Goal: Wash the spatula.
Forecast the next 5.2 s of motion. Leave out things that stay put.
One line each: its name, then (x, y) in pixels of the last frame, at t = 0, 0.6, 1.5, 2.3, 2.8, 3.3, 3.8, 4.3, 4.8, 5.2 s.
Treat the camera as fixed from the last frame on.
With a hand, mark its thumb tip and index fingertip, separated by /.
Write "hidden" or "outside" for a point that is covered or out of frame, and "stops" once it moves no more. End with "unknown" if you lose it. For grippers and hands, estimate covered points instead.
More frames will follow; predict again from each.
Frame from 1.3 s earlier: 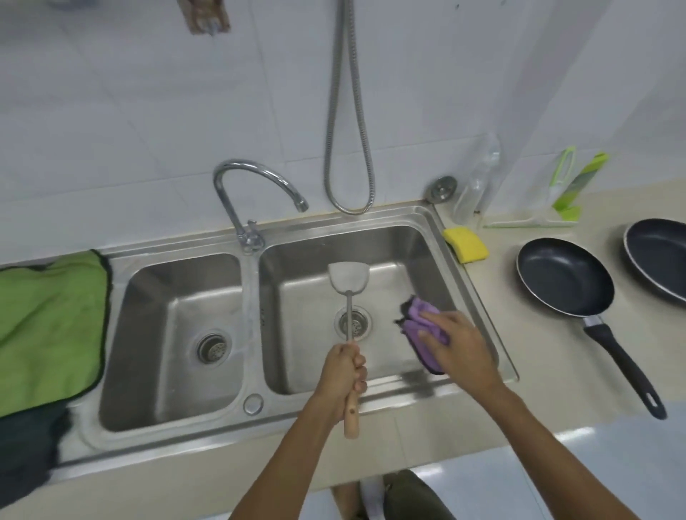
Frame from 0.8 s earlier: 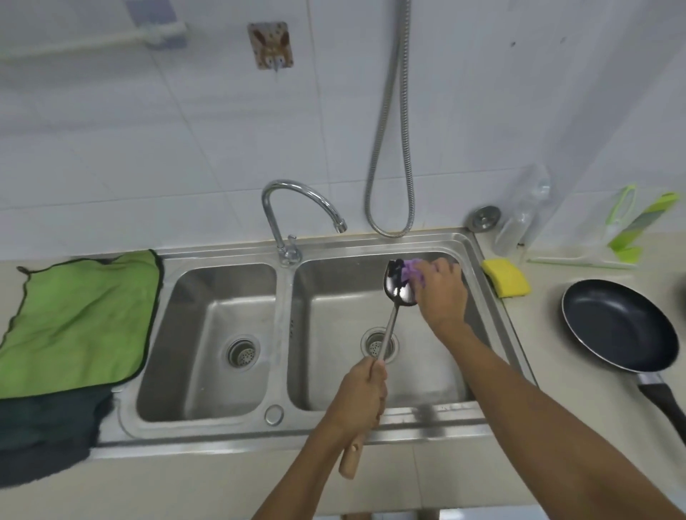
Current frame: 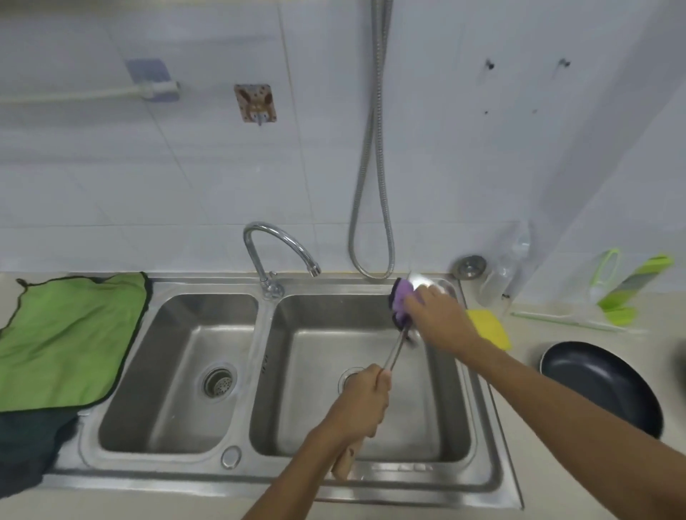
metal spatula with wooden handle: (394, 354) (402, 350) (377, 366) (371, 357) (394, 334) (388, 367) (371, 377) (365, 369) (371, 375) (388, 387)
purple cloth with black trim: (404, 302) (423, 287) (376, 345) (399, 306) (358, 344) (430, 315) (423, 320) (416, 339) (446, 377) (524, 446)
left hand: (389, 370)/(390, 393) (397, 366)/(397, 390) (385, 371)/(388, 389) (367, 372)/(359, 385) (369, 366)/(368, 376) (377, 385)/(371, 387) (364, 382)/(377, 377) (362, 378)/(371, 365) (371, 383)/(380, 370) (394, 399)/(389, 398)
right hand: (427, 317)/(421, 303) (433, 290)/(432, 283) (385, 341)/(379, 330) (406, 303)/(399, 287) (370, 364)/(360, 343) (444, 290)/(437, 300) (428, 322)/(424, 307) (411, 340)/(415, 335) (452, 359)/(438, 345) (527, 452)/(524, 438)

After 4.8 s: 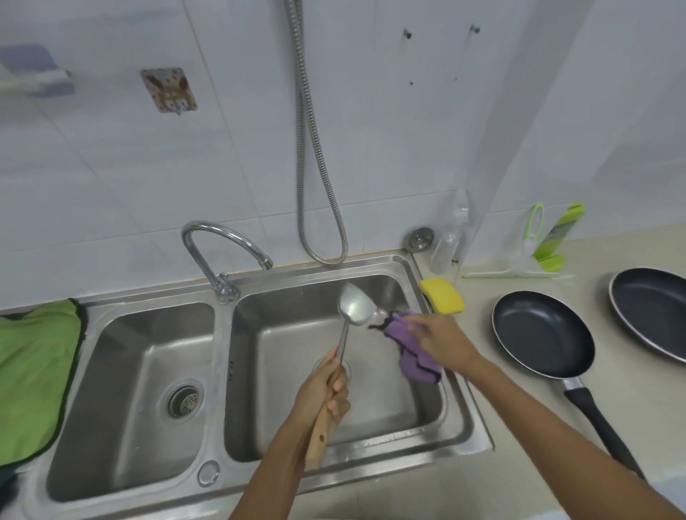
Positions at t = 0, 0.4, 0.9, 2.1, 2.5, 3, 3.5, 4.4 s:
metal spatula with wooden handle: (339, 357) (357, 365) (384, 374) (483, 399) outside outside outside outside
purple cloth with black trim: (411, 345) (487, 393) (492, 406) (508, 423) (508, 423) hidden hidden hidden
left hand: (340, 365)/(347, 351) (364, 376)/(359, 375) (403, 380)/(396, 374) (515, 433)/(481, 404) outside outside outside outside
right hand: (413, 327)/(399, 316) (490, 397)/(486, 386) (467, 409)/(489, 393) (562, 499)/(542, 466) outside outside outside outside

